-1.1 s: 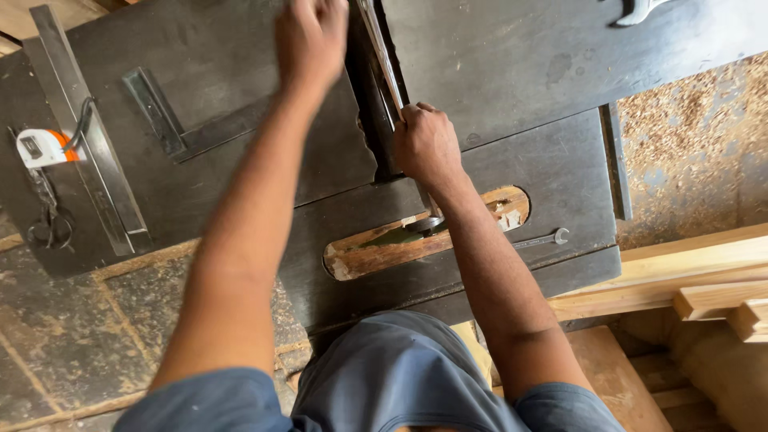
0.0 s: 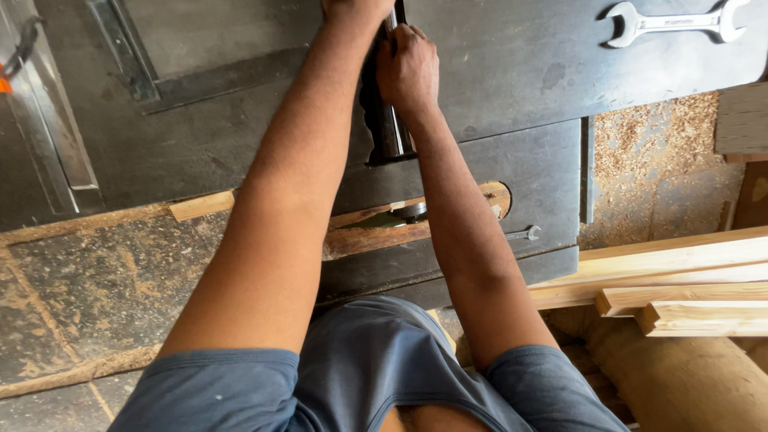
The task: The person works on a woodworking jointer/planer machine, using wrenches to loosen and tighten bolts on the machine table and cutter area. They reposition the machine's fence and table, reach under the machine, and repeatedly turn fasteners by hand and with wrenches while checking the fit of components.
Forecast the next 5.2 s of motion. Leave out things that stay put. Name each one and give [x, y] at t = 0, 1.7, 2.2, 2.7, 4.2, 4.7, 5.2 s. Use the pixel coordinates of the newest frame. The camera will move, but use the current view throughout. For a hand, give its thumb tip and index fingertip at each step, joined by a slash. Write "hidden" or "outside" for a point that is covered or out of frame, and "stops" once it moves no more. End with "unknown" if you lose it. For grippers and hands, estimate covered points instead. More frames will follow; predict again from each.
small open-ended wrench: [516, 235] [516, 235] [523, 214] [504, 107] [512, 79] [486, 49] [414, 3]
long steel planer blade: [392, 36] [397, 82] stops
cylindrical jointer cutter head: [386, 114] hidden [373, 97] [375, 100] [381, 78] [383, 72] [388, 73]
right hand: [383, 33]/[388, 38] [509, 234]/[500, 213] [510, 219]/[509, 208] [477, 96]/[468, 95] [488, 82]/[481, 64] [473, 70]/[470, 58] [406, 7]/outside

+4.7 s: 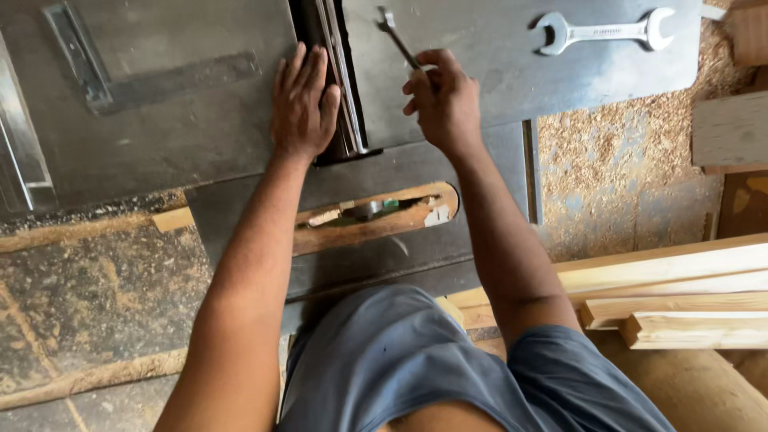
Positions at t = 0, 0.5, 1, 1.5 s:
small open-ended wrench: [406, 52] [351, 17] hidden hidden
left hand: [343, 81]/[324, 40] [361, 91]/[332, 42] [358, 94]/[332, 45] [360, 97]/[339, 48]
right hand: [419, 77]/[417, 66] [355, 20]/[351, 10] unknown

